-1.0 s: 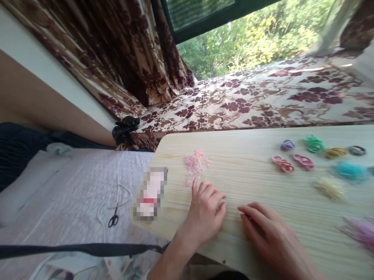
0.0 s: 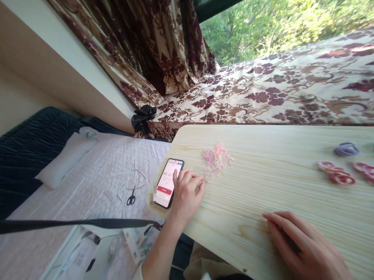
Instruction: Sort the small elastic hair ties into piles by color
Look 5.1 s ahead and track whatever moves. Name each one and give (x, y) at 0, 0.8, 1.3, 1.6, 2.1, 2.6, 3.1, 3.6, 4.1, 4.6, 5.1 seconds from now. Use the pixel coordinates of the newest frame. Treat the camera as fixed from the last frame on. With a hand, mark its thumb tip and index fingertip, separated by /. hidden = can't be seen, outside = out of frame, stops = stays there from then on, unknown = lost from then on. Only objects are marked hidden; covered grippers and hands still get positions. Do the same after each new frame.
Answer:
small pale yellow hair tie: hidden hidden hidden hidden (213, 179) (252, 204) (274, 213) outside outside hidden hidden
left hand: (201, 182)/(206, 181) (202, 181)/(205, 183) (203, 181)/(204, 185) (205, 182)/(204, 186) (209, 181)/(212, 186) (240, 196)/(246, 203) (259, 207)/(267, 215) (230, 198)/(242, 195) (231, 200)/(242, 196) (228, 208)/(243, 204) (229, 209)/(243, 206)
right hand: (270, 226)/(263, 216) (271, 228)/(263, 216) (271, 225)/(262, 215) (271, 224)/(262, 216) (271, 224)/(263, 216) (282, 223)/(268, 216) (284, 219)/(276, 224) outside outside (300, 226)/(285, 216) (302, 226)/(286, 217)

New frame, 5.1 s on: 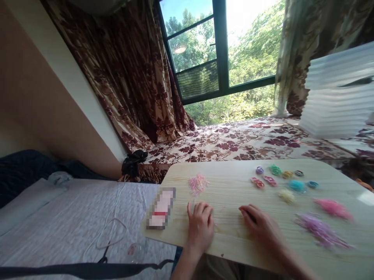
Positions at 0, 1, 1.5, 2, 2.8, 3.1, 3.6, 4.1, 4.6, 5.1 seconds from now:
small purple hair tie: hidden hidden hidden (222, 209) hidden hidden (235, 211) (238, 210) stops
left hand: (208, 214)/(215, 210) (208, 218)/(214, 213) (215, 214)/(217, 218) (218, 209)/(222, 207) (222, 207)/(225, 212) (222, 208)/(226, 212) (230, 211)/(236, 216) (232, 209)/(237, 212) (232, 210)/(238, 211) (229, 205)/(232, 205)

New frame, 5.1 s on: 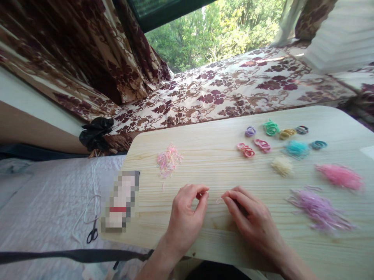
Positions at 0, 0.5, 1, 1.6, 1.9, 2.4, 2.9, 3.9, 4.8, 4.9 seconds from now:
small purple hair tie: (219, 200) (270, 214) (336, 214) hidden hidden hidden hidden hidden hidden hidden
small purple hair tie: (208, 191) (221, 195) (233, 201) (227, 204) (227, 206) (230, 211) (234, 214) (345, 215) (339, 222) (333, 219)
left hand: (205, 193)/(210, 192) (215, 196)/(223, 196) (228, 202)/(235, 204) (226, 203)/(227, 198) (223, 202)/(225, 201) (226, 208)/(229, 209) (228, 211)/(231, 216) (227, 207)/(231, 203) (225, 213)/(228, 211) (229, 213)/(232, 210)
right hand: (226, 197)/(222, 202) (279, 219)/(271, 218) (342, 220)/(334, 213) (259, 222)/(250, 215) (242, 214)/(236, 212) (236, 213)/(232, 211) (240, 211)/(238, 221) (355, 220)/(340, 213) (350, 228)/(334, 218) (340, 224)/(327, 213)

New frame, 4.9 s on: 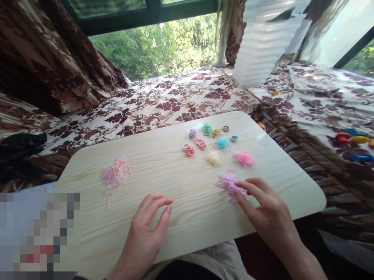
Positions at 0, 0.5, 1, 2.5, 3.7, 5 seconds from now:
left hand: (168, 207)/(172, 204) (171, 202)/(174, 199) (169, 202)/(173, 200) (168, 202)/(171, 200) (121, 204)/(128, 202) (101, 190)/(108, 189)
right hand: (237, 190)/(233, 185) (239, 189)/(237, 186) (241, 185)/(238, 188) (241, 183)/(240, 189) unknown

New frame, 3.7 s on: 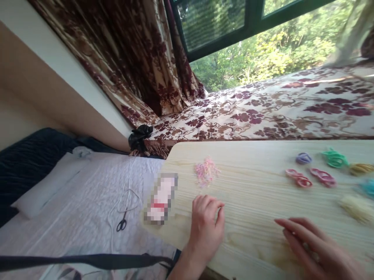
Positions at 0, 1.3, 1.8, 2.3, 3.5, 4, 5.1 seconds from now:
left hand: (219, 207)/(225, 208) (196, 184)/(201, 185) (199, 184)/(204, 184) (199, 178)/(203, 180) unknown

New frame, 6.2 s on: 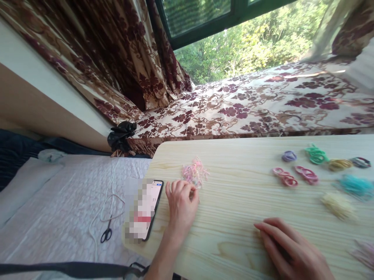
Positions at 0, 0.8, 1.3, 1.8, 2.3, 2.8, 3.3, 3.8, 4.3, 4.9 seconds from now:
small pale yellow hair tie: (198, 189) (241, 216) (250, 216) (349, 209) hidden hidden hidden hidden hidden hidden
small pale yellow hair tie: hidden (235, 214) (235, 220) (235, 220) (235, 220) (238, 223) (249, 232) (325, 223) hidden hidden
left hand: (194, 188)/(196, 191) (232, 211)/(237, 215) (219, 205)/(224, 209) (228, 209)/(232, 213) (228, 212)/(233, 214) (229, 213)/(234, 222) (240, 225)/(245, 235) (229, 215)/(233, 224) (182, 206)/(187, 209) (185, 203)/(186, 207)
right hand: (263, 236)/(254, 226) (246, 219)/(240, 217) (258, 218)/(253, 224) (360, 212)/(351, 213) (297, 237)/(286, 231) (275, 241)/(264, 240) (269, 238)/(259, 228) (331, 227)/(321, 225) unknown

